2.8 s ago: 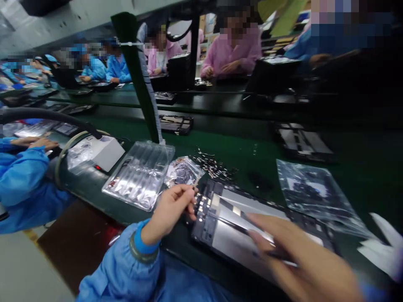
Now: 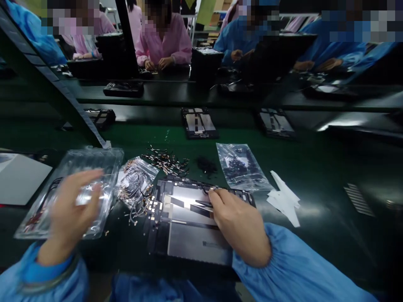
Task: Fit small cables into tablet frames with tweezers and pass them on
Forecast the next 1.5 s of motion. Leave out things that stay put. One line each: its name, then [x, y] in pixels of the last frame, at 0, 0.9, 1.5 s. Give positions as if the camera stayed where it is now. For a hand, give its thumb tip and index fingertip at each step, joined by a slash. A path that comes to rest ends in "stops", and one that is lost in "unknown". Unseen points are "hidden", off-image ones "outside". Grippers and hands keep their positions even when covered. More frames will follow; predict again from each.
left hand: [124, 183]/[130, 173] [191, 198]/[202, 197] [190, 196]/[207, 192]
right hand: [222, 201]/[212, 199] [223, 203]/[210, 198] [235, 206]/[219, 197]

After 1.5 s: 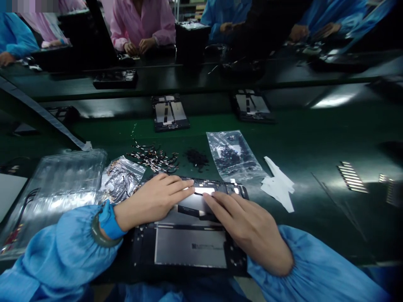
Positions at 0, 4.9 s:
black tablet frame with silver panels: [192, 226] [180, 232]
small black flex cable: [199, 193] [172, 193]
left hand: [176, 197]/[195, 190] [137, 180]/[135, 159]

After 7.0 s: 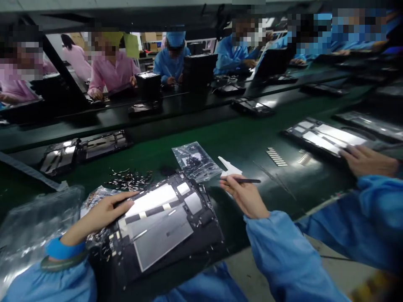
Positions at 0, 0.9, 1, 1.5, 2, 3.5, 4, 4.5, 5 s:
black tweezers: [242, 180] [221, 175] [227, 175] [190, 192] [186, 196] hidden hidden [179, 209] [158, 239]
black tablet frame with silver panels: [162, 228] [171, 230] [172, 229] [169, 226] stops
small black flex cable: hidden hidden hidden hidden hidden outside outside [99, 239] [149, 229]
left hand: [134, 206]/[137, 195] [149, 200]/[152, 193] [148, 200]/[151, 194] [182, 221]/[177, 214] [183, 224]/[177, 221] [2, 275]/outside outside [86, 229]/[94, 235] [149, 229]/[153, 231]
right hand: [230, 176]/[227, 179] [210, 173]/[211, 173] [212, 173]/[213, 174] [180, 196]/[183, 196] [178, 196]/[182, 199] unknown

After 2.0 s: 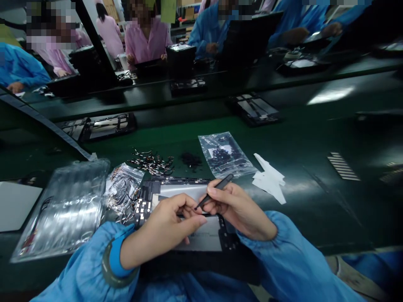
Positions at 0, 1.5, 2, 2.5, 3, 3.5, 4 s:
black tweezers: [214, 191] hidden hidden [205, 204] [178, 229] [205, 199] [168, 246]
small black flex cable: hidden [48, 215] [49, 220] [121, 212] [168, 215] [179, 209] [158, 218]
left hand: [207, 220]/[199, 214] [51, 216]/[40, 216] [40, 220]/[38, 221] [110, 200]/[116, 206] [168, 215]/[172, 217] [177, 218]/[180, 218] [154, 213]/[156, 213]

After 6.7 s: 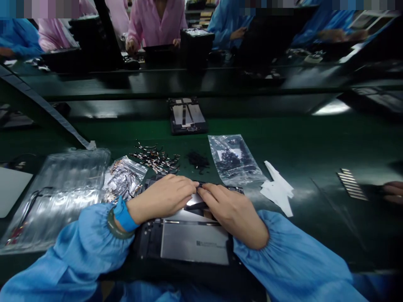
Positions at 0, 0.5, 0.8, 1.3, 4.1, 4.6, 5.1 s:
black tablet frame with silver panels: [192, 225] [192, 225] [192, 225] [192, 225] [168, 180] [204, 220] [164, 115]
small black flex cable: [198, 188] [205, 194] [206, 193] [206, 193] hidden hidden hidden
left hand: [192, 198]/[196, 195] [188, 197]/[199, 192] [188, 198]/[199, 193] [188, 197]/[198, 192] [186, 204]/[183, 217] [156, 182]/[155, 167] [32, 224]/[37, 223]
right hand: [207, 197]/[200, 191] [231, 207]/[214, 197] [230, 202]/[216, 194] [228, 202]/[214, 194] [250, 236]/[239, 229] unknown

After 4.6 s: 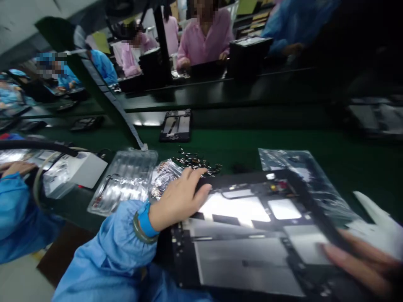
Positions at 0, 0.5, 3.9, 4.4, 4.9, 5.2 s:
black tweezers: hidden hidden [387, 225] outside outside [356, 225]
black tablet frame with silver panels: [252, 235] [215, 124] stops
black tablet frame with silver panels: [377, 117] hidden [320, 111] [326, 123] [254, 251] [254, 251]
small black flex cable: hidden [111, 186] hidden [250, 90] [197, 168] [264, 209]
left hand: [203, 184]/[201, 170] [106, 196]/[107, 196] [305, 112]/[296, 117] [247, 102]/[241, 110] [214, 174]/[205, 169] [284, 225]/[280, 213]

